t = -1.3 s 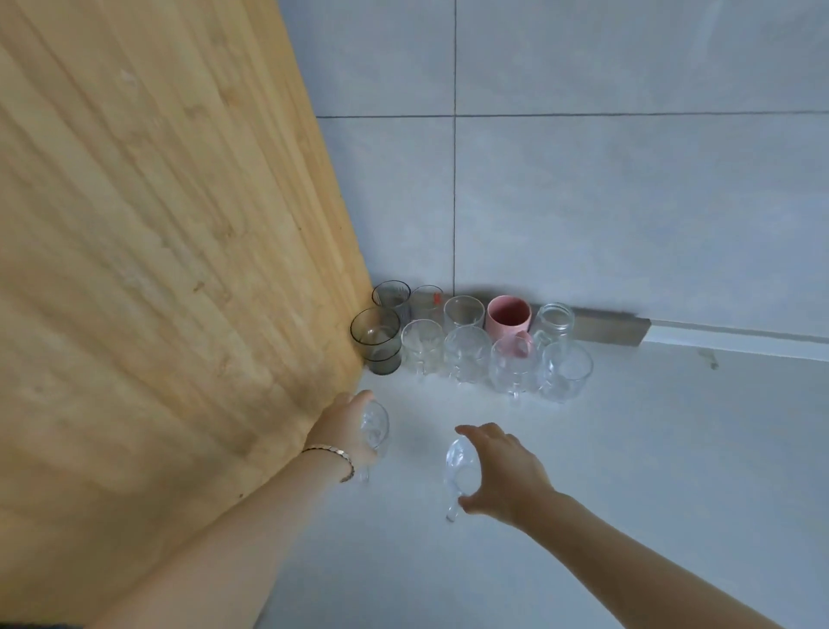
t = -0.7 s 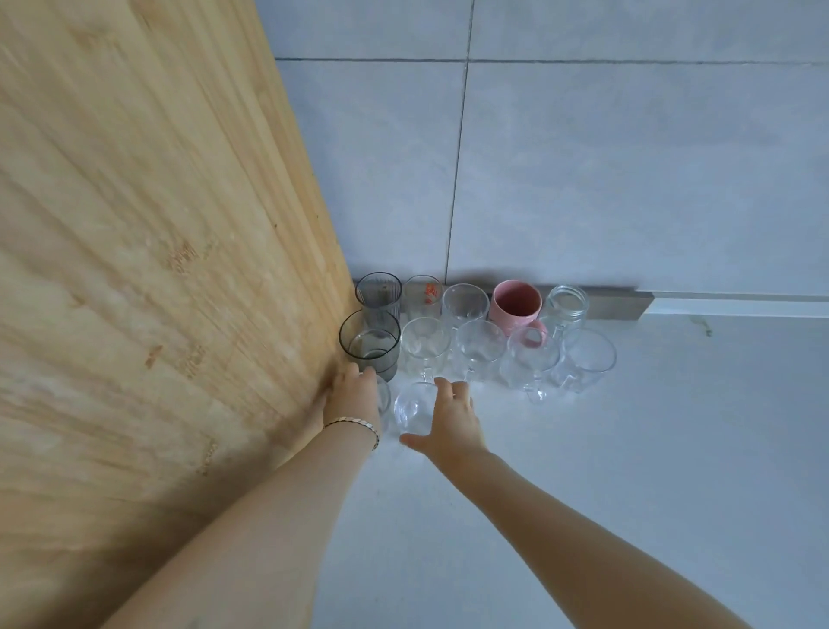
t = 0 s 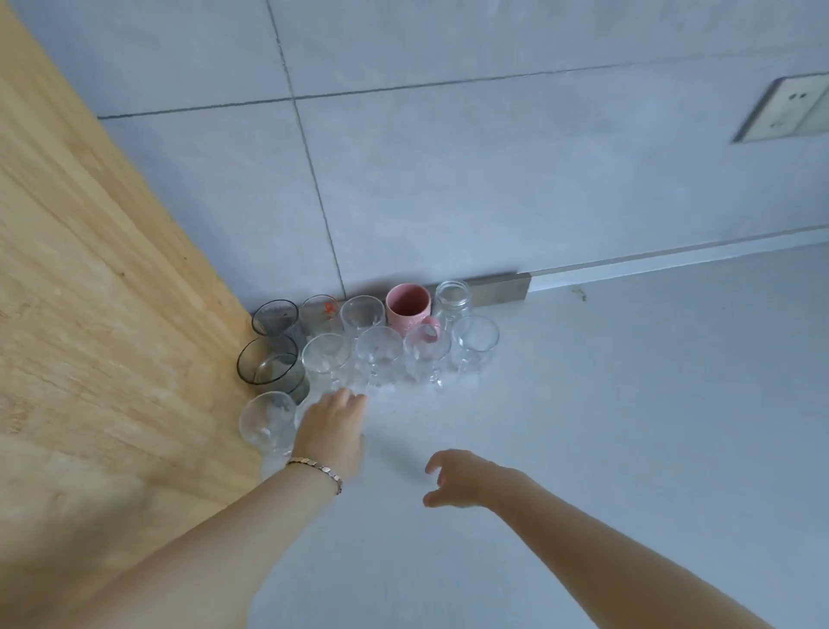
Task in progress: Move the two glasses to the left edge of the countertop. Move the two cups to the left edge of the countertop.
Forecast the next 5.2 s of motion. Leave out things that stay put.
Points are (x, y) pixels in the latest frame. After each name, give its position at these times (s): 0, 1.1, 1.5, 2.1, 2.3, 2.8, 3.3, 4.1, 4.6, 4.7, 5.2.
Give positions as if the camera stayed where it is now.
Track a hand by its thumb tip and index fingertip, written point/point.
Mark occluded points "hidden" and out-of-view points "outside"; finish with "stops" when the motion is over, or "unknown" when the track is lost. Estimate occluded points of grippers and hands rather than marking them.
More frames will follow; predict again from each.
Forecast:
clear glass mug with handle: hidden outside outside outside outside outside outside (470, 467) (401, 403) (401, 405) (389, 401)
ribbed blue-gray glass tumbler: hidden hidden hidden hidden hidden outside outside (573, 435) (494, 445) (487, 445) (440, 403)
left hand: (345, 459)/(354, 422) outside outside outside outside outside outside (482, 477)/(426, 439) (421, 406)/(372, 382) (424, 413)/(384, 374) (403, 430)/(378, 377)

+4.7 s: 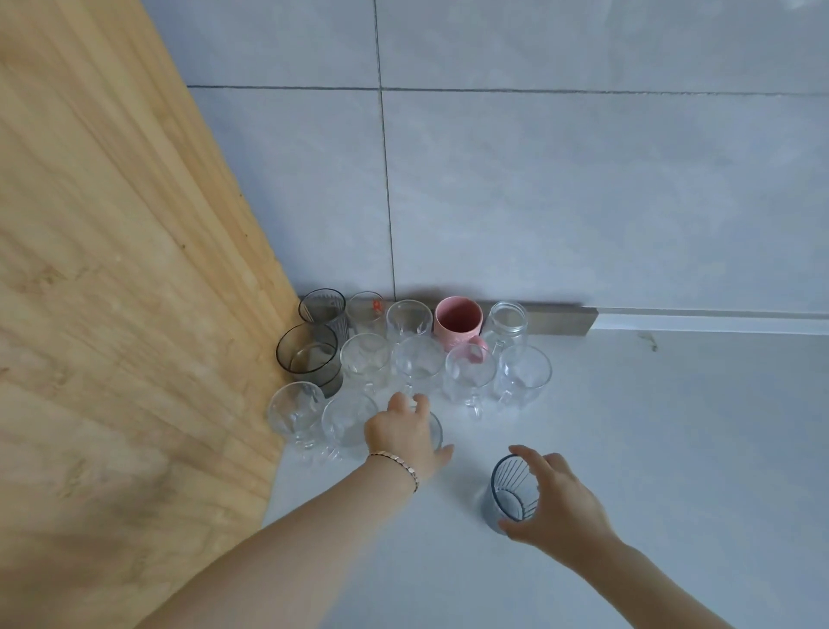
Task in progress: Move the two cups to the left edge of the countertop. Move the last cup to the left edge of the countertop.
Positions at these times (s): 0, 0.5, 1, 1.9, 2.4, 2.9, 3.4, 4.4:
clear glass mug with handle: (427, 431) (415, 425) hidden hidden hidden hidden hidden outside
ribbed blue-gray glass tumbler: (512, 493) (469, 433) (458, 422) stops
left hand: (449, 441)/(415, 390) (424, 454)/(409, 391) (446, 460)/(443, 405) outside unknown
right hand: (495, 518)/(507, 441) (451, 455)/(482, 401) (518, 495)/(519, 459) unknown

